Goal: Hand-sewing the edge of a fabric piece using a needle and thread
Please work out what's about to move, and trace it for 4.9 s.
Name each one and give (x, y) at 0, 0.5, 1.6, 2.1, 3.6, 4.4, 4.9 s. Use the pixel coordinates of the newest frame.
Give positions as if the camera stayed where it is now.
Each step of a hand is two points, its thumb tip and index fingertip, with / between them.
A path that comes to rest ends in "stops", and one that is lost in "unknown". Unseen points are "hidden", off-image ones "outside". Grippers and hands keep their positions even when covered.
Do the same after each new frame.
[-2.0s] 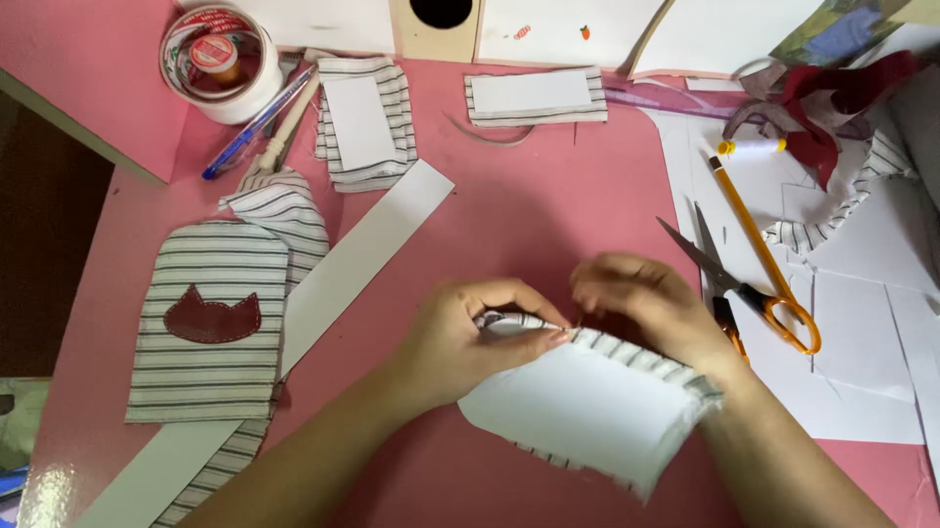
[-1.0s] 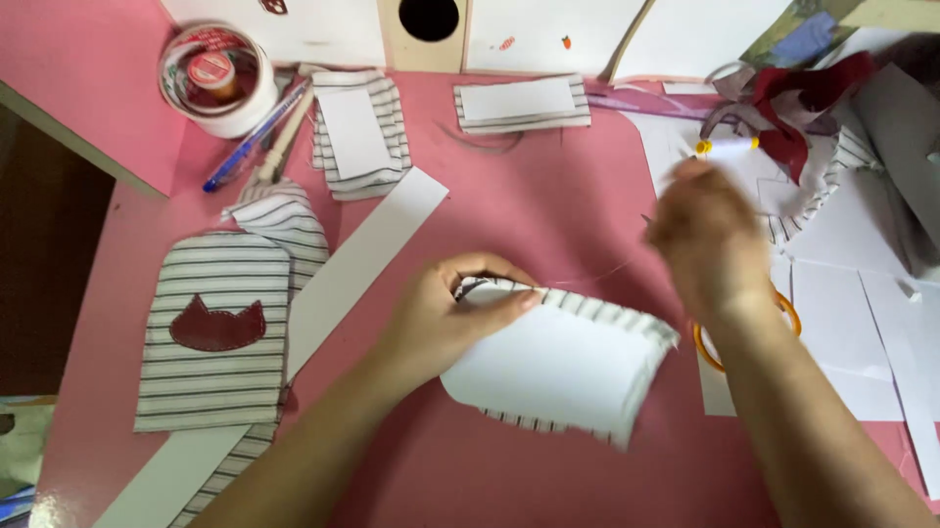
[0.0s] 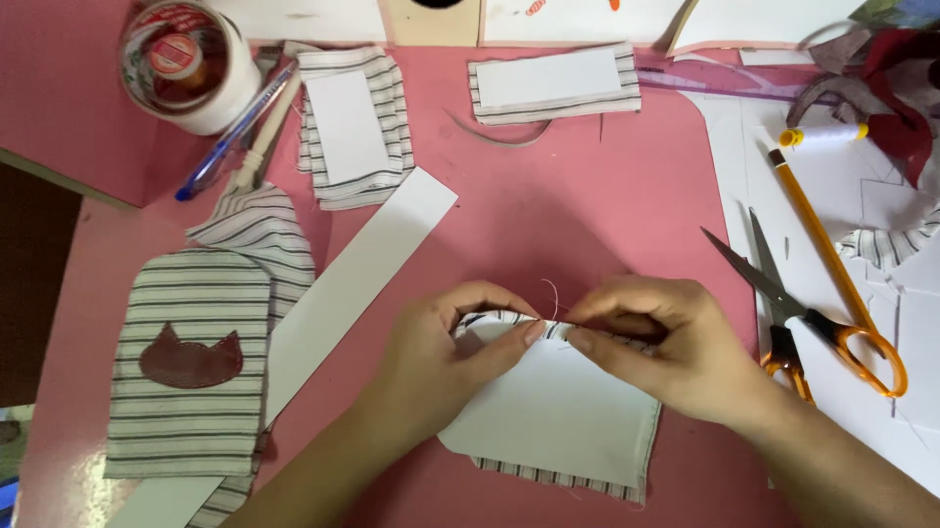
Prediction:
striped fabric piece with white backing: (555, 406) (583, 419) (579, 431) (577, 434) (576, 447) (535, 414) (513, 356)
sewing needle with white thread: (567, 318) (583, 340) (579, 362) (573, 361) (627, 296) (563, 412) (558, 373)
left hand: (539, 328)/(535, 322) (562, 359)/(560, 354) (561, 370)/(566, 363) (561, 365)/(560, 356) (541, 350)/(533, 339) (508, 323)/(508, 308) (455, 274)/(456, 275)
right hand: (570, 339)/(565, 337) (602, 304)/(581, 332) (611, 312)/(581, 352) (576, 341)/(575, 359) (656, 258)/(629, 240) (608, 405)/(588, 439) outside/(919, 377)

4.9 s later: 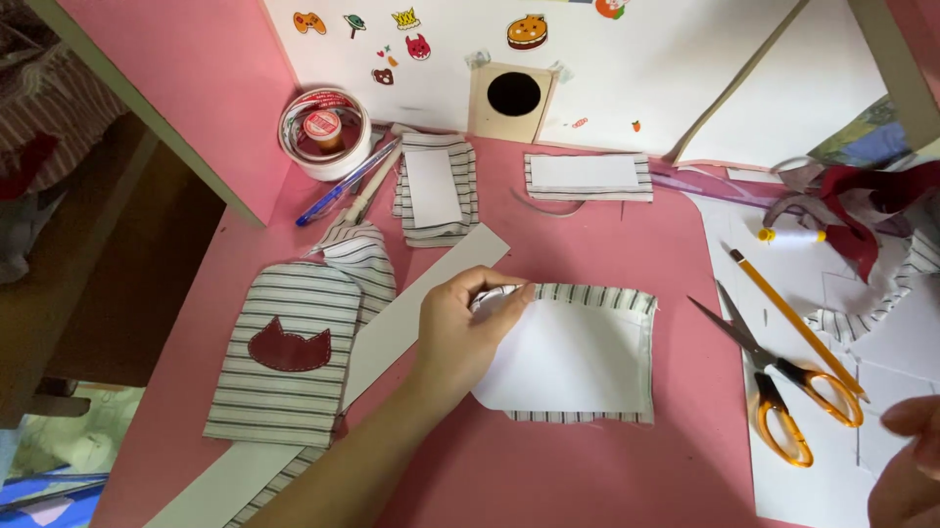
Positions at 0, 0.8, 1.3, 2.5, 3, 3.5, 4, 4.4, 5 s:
striped fabric piece with white backing: (567, 353) (589, 354) (599, 344) (613, 337) (603, 329) (557, 295) (620, 398) (636, 449) (637, 514)
sewing needle with white thread: (609, 353) (596, 335) (602, 353) (611, 361) (602, 346) (538, 271) (580, 316) (608, 345) (682, 317)
left hand: (532, 290)/(528, 293) (572, 321)/(572, 319) (583, 335)/(581, 329) (585, 350)/(596, 347) (576, 343)/(585, 333) (521, 278)/(517, 270) (558, 318)/(552, 308) (607, 381)/(602, 360) (632, 429)/(628, 407)
right hand: (919, 432)/(875, 430) (606, 360)/(604, 359) (612, 370)/(608, 368) (618, 372)/(618, 371) (613, 360)/(606, 350) (589, 378)/(590, 341) (671, 340)/(649, 316) (621, 355)/(600, 350) (729, 283)/(710, 277)

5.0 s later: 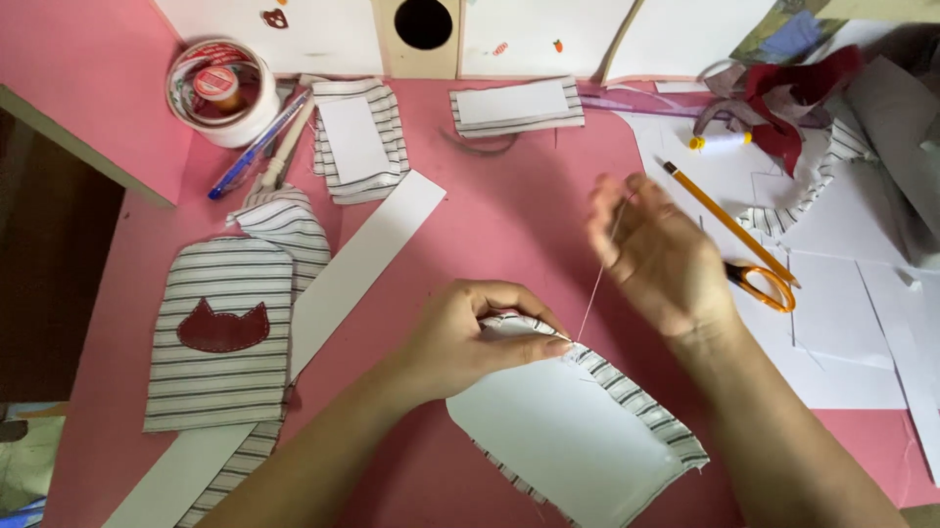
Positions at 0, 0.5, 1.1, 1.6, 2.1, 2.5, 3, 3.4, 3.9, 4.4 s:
striped fabric piece with white backing: (576, 425) (570, 444) (548, 372) (529, 353) (532, 336) (543, 322) (546, 312) (545, 313) (531, 321) (538, 320)
sewing needle with white thread: (611, 235) (685, 232) (601, 255) (527, 275) (526, 264) (536, 263) (541, 290) (541, 293) (547, 307) (528, 280)
left hand: (564, 347)/(560, 328) (568, 366)/(563, 350) (534, 307)/(531, 288) (516, 279)/(510, 278) (512, 275)/(510, 273) (523, 284)/(523, 279) (526, 285)/(526, 275) (527, 285)/(526, 277) (534, 294)/(531, 283) (519, 278)/(514, 272)
right hand: (650, 192)/(632, 190) (767, 158)/(776, 177) (643, 238)/(625, 210) (526, 310)/(530, 307) (549, 272)/(554, 277) (554, 259)/(550, 259) (548, 267)/(546, 278) (548, 269)/(543, 280) (547, 283)/(546, 296) (539, 279)/(527, 273)

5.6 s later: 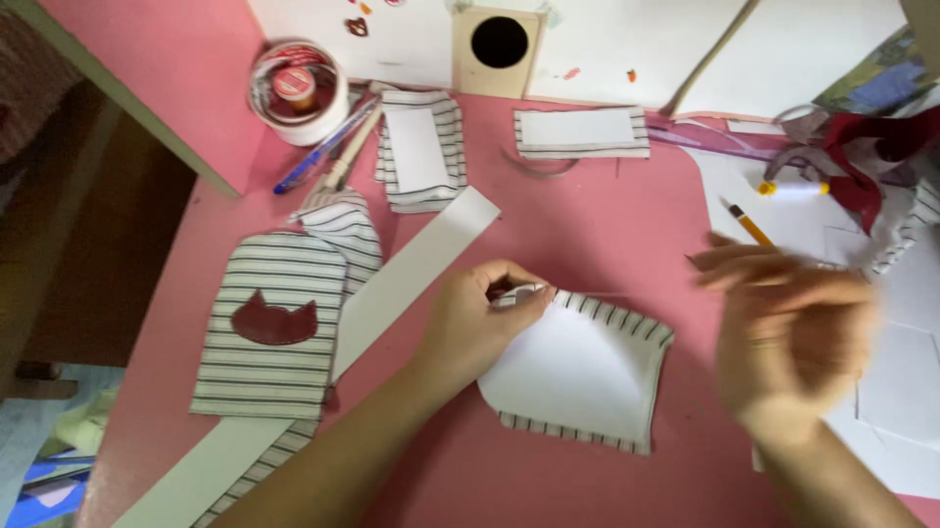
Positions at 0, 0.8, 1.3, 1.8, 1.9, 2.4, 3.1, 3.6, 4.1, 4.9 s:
striped fabric piece with white backing: (576, 370) (565, 349) (587, 334) (587, 330) (593, 328) (598, 323) (577, 323) (555, 274) (574, 310) (632, 386)
sewing needle with white thread: (690, 287) (585, 306) (590, 310) (592, 309) (594, 312) (596, 313) (570, 276) (513, 229) (538, 252) (597, 301)
left hand: (548, 293)/(544, 294) (557, 286)/(558, 280) (574, 298)/(576, 292) (574, 308)/(577, 300) (556, 326)/(582, 307) (565, 324)/(588, 319) (553, 292)/(554, 280) (502, 231)/(496, 226) (529, 245)/(518, 235) (582, 301)/(566, 293)
right hand: (774, 290)/(752, 239) (605, 318)/(600, 305) (608, 324)/(601, 326) (607, 328)/(598, 325) (609, 332)/(596, 325) (612, 327)/(606, 329) (602, 307)/(617, 292) (647, 319)/(652, 294) (684, 249)/(667, 261) (659, 274)/(624, 292)

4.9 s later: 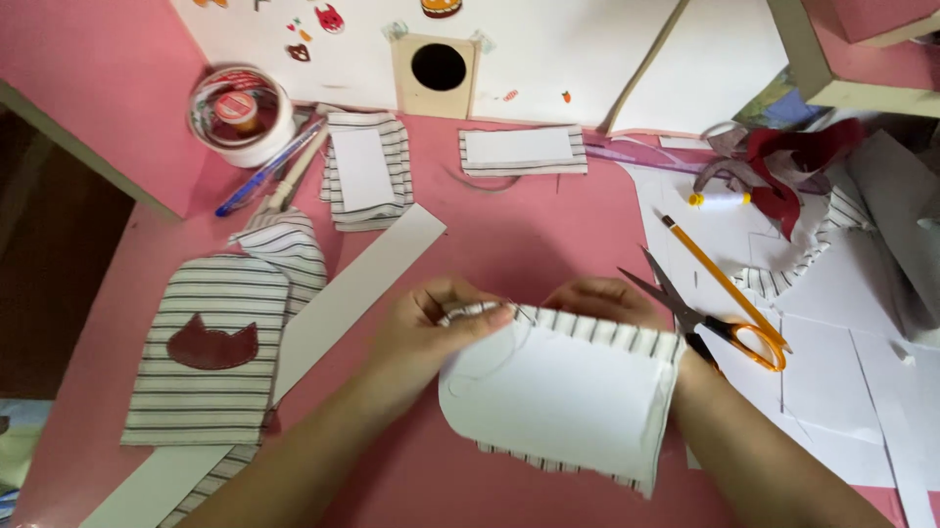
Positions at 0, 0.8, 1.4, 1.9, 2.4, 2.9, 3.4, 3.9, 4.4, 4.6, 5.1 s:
striped fabric piece with white backing: (558, 393) (569, 427) (568, 432) (559, 431) (535, 406) (538, 417) (530, 415) (535, 398) (541, 354) (537, 344) (538, 345)
sewing needle with white thread: (524, 314) (555, 346) (551, 341) (564, 281) (551, 293) (542, 333) (538, 336) (538, 333) (548, 337) (551, 344) (547, 347)
left hand: (509, 314)/(498, 307) (542, 371)/(534, 355) (535, 370)/(528, 352) (522, 364)/(517, 346) (520, 344)/(515, 329) (528, 336)/(524, 330) (521, 337)/(518, 329) (520, 331)/(520, 336) (528, 344)/(528, 329) stops
right hand: (586, 285)/(558, 303) (559, 312)/(546, 319) (567, 333)/(556, 320) (568, 273)/(569, 279) (554, 310)/(555, 289) (542, 358)/(549, 355) (537, 359)/(545, 356) (540, 347)/(549, 341) (552, 319)/(549, 326) (556, 320)/(551, 332) (553, 321)/(549, 335)

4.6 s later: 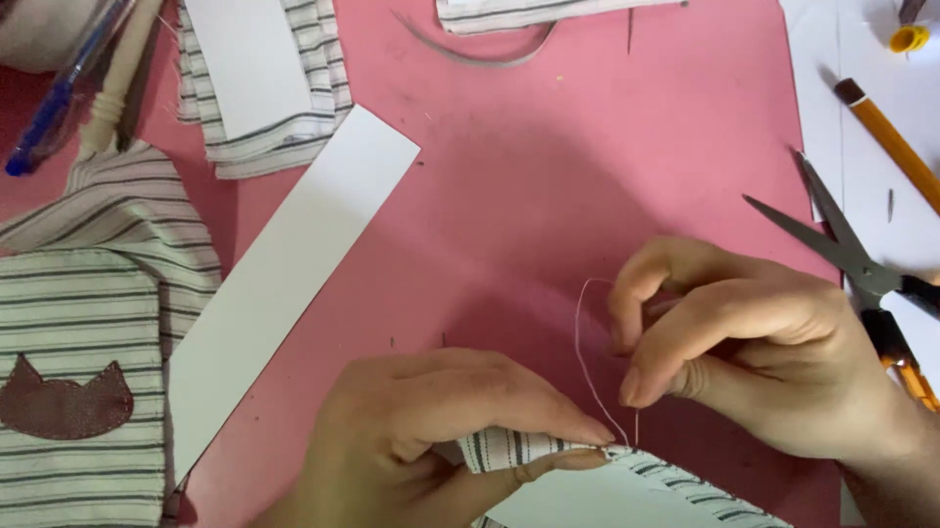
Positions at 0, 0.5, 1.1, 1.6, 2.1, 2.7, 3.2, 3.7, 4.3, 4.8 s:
striped fabric piece with white backing: (617, 491) (619, 483) (596, 483) (617, 500) (603, 500) outside (533, 482) (530, 518) (555, 503) (553, 505)
sewing needle with white thread: (636, 425) (625, 431) (618, 441) (609, 442) (576, 409) (623, 490) (618, 404) (614, 336) (577, 386) (577, 386)
left hand: (593, 460)/(596, 440) (596, 460)/(600, 432) (608, 463)/(598, 442) (597, 453)/(593, 428) (559, 395)/(542, 391) (542, 400)/(538, 390) (466, 342)/(467, 331) (499, 376)/(508, 350) (518, 405)/(517, 377) (524, 437)/(521, 420)
right hand: (644, 366)/(633, 396) (636, 366)/(630, 403) (622, 378)/(619, 418) (612, 413)/(604, 424) (633, 381)/(587, 309) (673, 487)/(646, 492) outside (645, 396)/(625, 339) (616, 439)/(618, 411) (625, 453)/(621, 426)

